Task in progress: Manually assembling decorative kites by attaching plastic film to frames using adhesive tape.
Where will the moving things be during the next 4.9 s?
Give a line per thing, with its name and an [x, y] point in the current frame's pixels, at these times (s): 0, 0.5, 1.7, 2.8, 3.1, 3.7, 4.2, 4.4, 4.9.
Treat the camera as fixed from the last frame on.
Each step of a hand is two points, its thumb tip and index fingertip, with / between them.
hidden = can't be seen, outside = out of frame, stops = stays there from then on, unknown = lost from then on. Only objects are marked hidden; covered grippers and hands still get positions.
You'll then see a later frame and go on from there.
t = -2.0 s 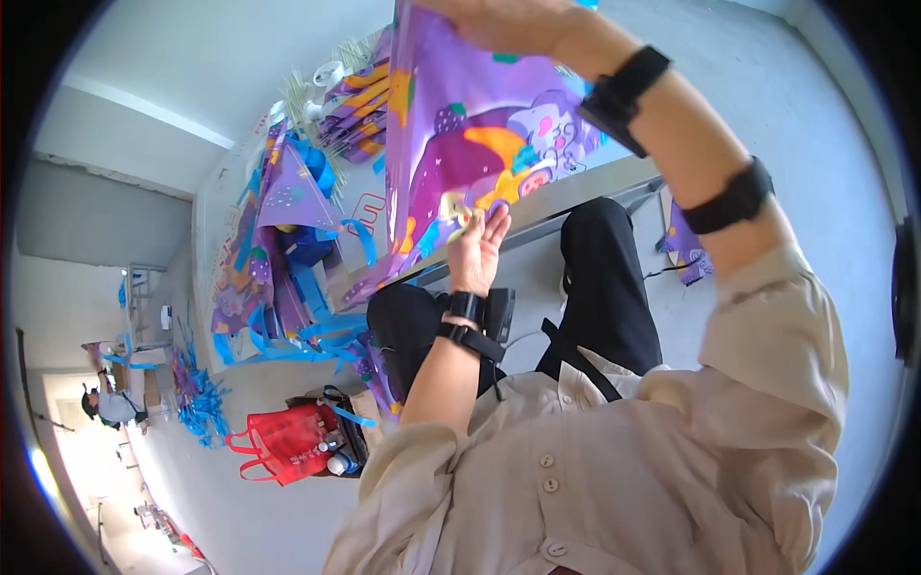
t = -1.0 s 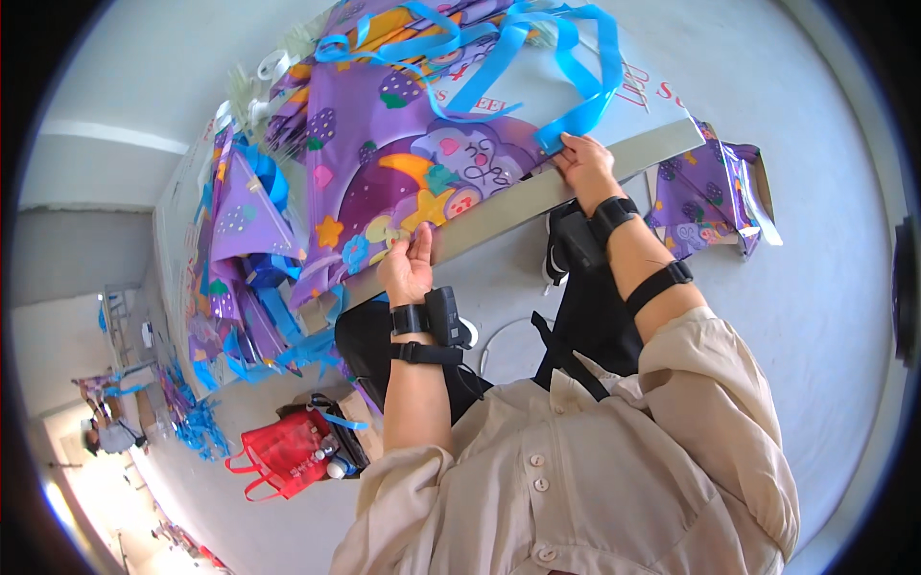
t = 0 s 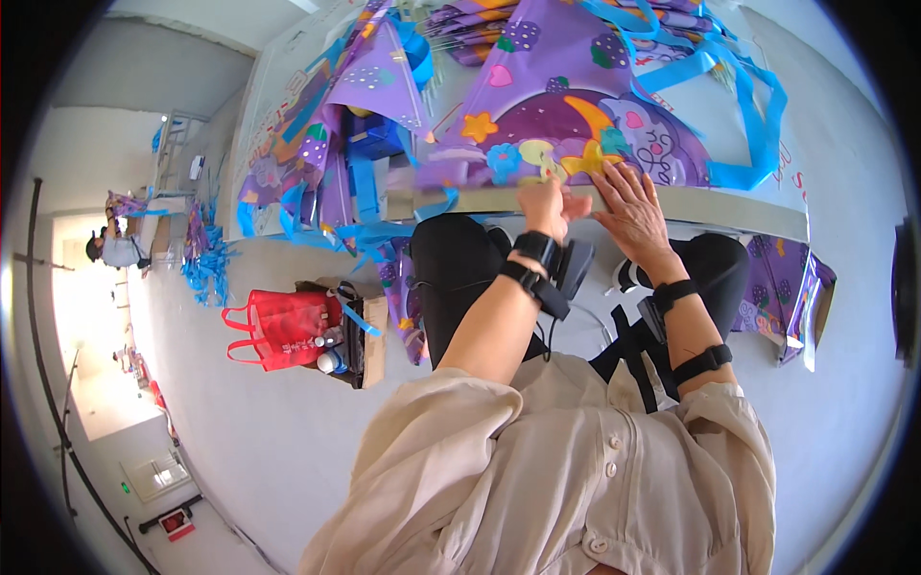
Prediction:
purple cartoon-printed kite: [554, 108] [553, 108] [581, 102] [578, 103] [578, 101] [577, 100] [585, 103] [576, 101] [564, 89]
blue ribbon tails: [751, 115] [751, 115] [779, 124] [761, 120] [761, 117] [762, 119] [743, 127] [740, 112] [622, 135]
left hand: [554, 175]/[560, 184] [535, 212]/[515, 170] [681, 218]/[697, 174] [680, 218]/[695, 176] [681, 219]/[697, 177] [679, 219]/[691, 180] [676, 174]/[664, 124] [690, 159]/[677, 115] [478, 116]/[479, 77]
right hand: [598, 213]/[597, 172] [636, 216]/[645, 167] [713, 162]/[717, 169] [700, 173]/[716, 164] [704, 172]/[716, 169] [699, 179]/[701, 173] [685, 200]/[674, 173] [684, 196]/[679, 168] [685, 195]/[675, 164]

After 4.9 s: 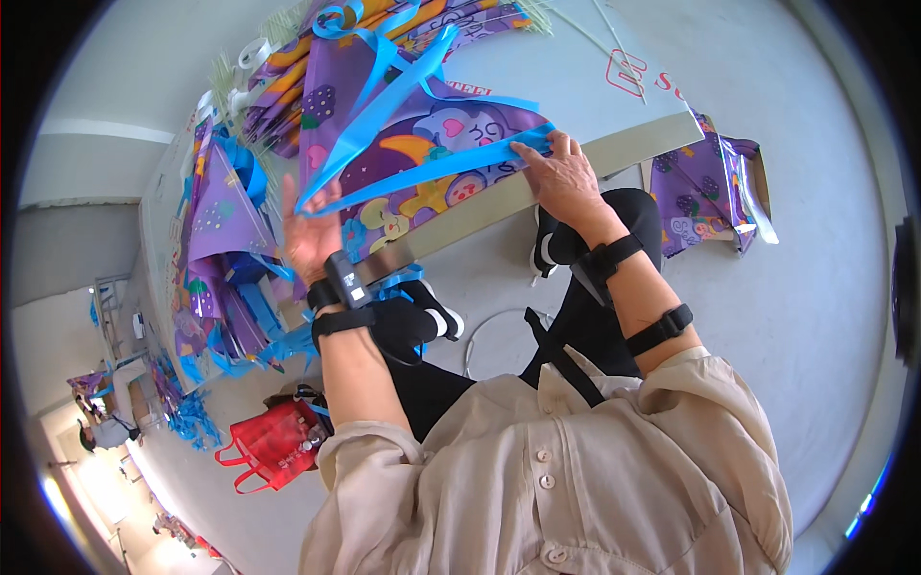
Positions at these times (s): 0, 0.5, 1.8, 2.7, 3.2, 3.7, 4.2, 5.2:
blue ribbon tails: [403, 180] [392, 204] [427, 176] [358, 203] [376, 199] [439, 187] [444, 177] [414, 197]
left hand: [301, 216]/[291, 175] [249, 278]/[223, 269] [403, 122]/[408, 100] [232, 355]/[222, 356] [489, 163]/[479, 135] [420, 214]/[411, 192] [393, 156]/[384, 154] [314, 242]/[316, 237]
right hand: [543, 169]/[519, 144] [535, 170]/[508, 142] [529, 175]/[503, 144] [529, 171]/[499, 141] [532, 173]/[510, 139] [534, 173]/[514, 136] [517, 176]/[497, 146] [532, 176]/[506, 141]

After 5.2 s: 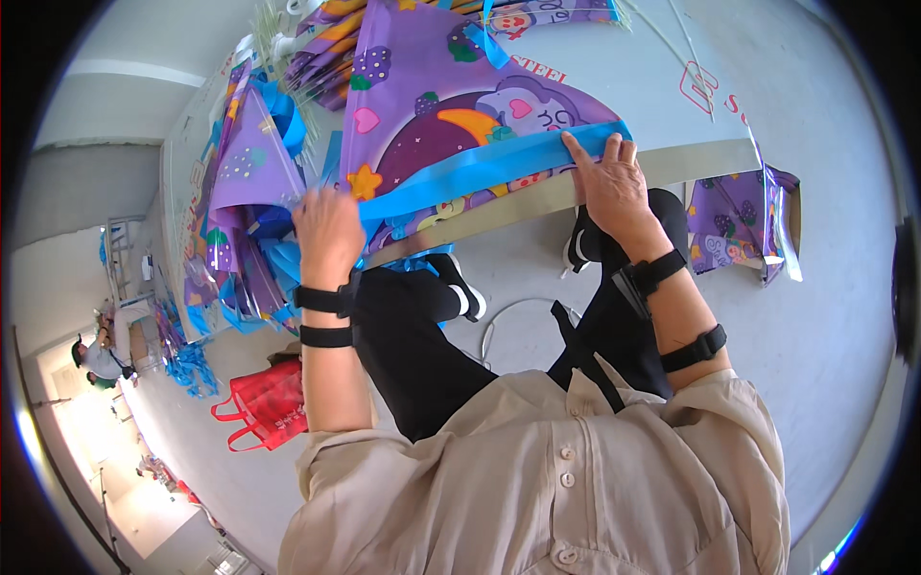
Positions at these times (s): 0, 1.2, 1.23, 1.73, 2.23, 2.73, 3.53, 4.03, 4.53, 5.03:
blue ribbon tails: [468, 172] [500, 168] [500, 168] [496, 173] [509, 168] [498, 173] [502, 171] [482, 182] [506, 170] [517, 166]
left hand: [352, 205]/[354, 199] [465, 172]/[451, 179] [462, 169]/[448, 180] [442, 194]/[427, 194] [419, 208]/[406, 203] [476, 268]/[468, 258] [417, 209]/[415, 209] [421, 207]/[408, 210] stops
right hand: [590, 172]/[570, 132] [596, 171]/[584, 129] [595, 171]/[582, 129] [594, 166]/[578, 126] [447, 197]/[442, 196] [420, 219]/[429, 210] [440, 212]/[439, 202] [552, 170]/[544, 162] [615, 129]/[618, 132] [620, 130]/[623, 118]

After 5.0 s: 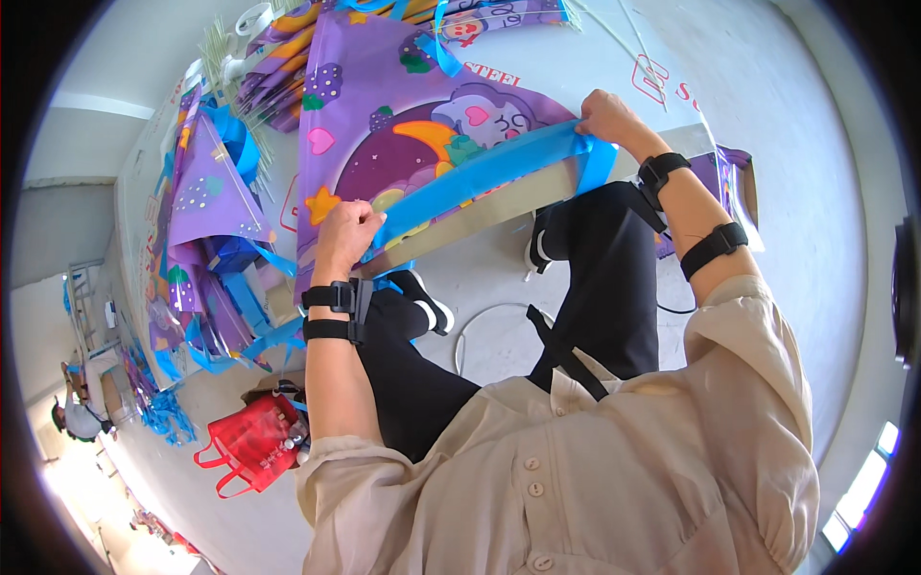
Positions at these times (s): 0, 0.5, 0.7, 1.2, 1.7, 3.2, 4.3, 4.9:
blue ribbon tails: [478, 174] [500, 161] [472, 173] [470, 178] [467, 181] [501, 171] [478, 185] [476, 181]
left hand: [383, 218]/[369, 227] [492, 176]/[501, 158] [558, 155]/[569, 141] [554, 157]/[571, 141] [553, 157]/[570, 140] [527, 221]/[527, 196] [408, 231]/[394, 235] [397, 240]/[392, 233]
right hand: [576, 129]/[578, 117] [577, 128]/[578, 110] [579, 125]/[578, 112] [572, 125]/[552, 117] [583, 136]/[564, 131] [579, 134]/[555, 140] [575, 142]/[557, 130] [575, 143]/[563, 129]

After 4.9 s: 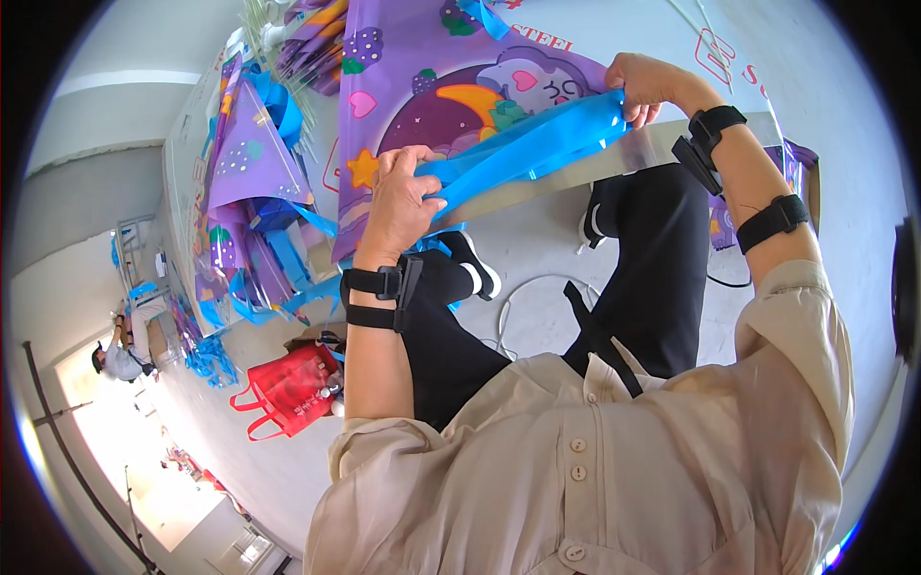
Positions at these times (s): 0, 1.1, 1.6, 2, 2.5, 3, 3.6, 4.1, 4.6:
blue ribbon tails: [525, 148] [521, 149] [516, 146] [516, 144] [518, 140] [504, 148] [505, 152] [505, 145] [501, 99]
left hand: [440, 204]/[435, 197] [427, 198]/[415, 189] [419, 194]/[406, 188] [424, 186]/[417, 183] [418, 188]/[414, 185] [421, 185]/[405, 183] [409, 189]/[417, 178] [434, 194]/[426, 175] [412, 158]/[407, 156]
right hand: [634, 116]/[621, 100] [635, 117]/[627, 100] [616, 107]/[620, 97] [597, 115]/[577, 85] [530, 172]/[516, 119] [591, 144]/[576, 97] [616, 137]/[583, 109] [598, 136]/[583, 106] [589, 84]/[582, 79]

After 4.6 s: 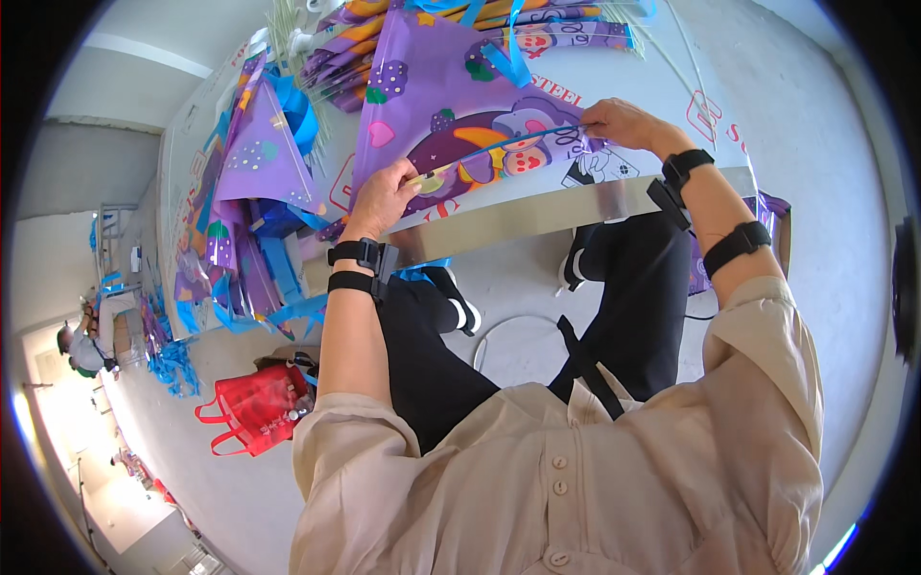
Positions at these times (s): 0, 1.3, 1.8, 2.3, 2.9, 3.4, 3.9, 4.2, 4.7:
thin white kite rod: hidden hidden hidden hidden [322, 146] [340, 298] [490, 164] [481, 168] [479, 171]
left hand: [420, 186]/[415, 183] [476, 161]/[474, 154] [430, 149]/[426, 140] [332, 148]/[326, 150] [356, 211]/[354, 208] [368, 454]/[367, 455] [321, 274]/[320, 274] [322, 242]/[319, 239] [322, 243]/[321, 240]
right hand: [590, 135]/[583, 130] [582, 131]/[588, 128] [502, 209]/[482, 172] [497, 212]/[485, 171] [499, 208]/[489, 168] [497, 202]/[488, 163] [504, 206]/[496, 163] [505, 210]/[504, 162] [505, 202]/[507, 153]

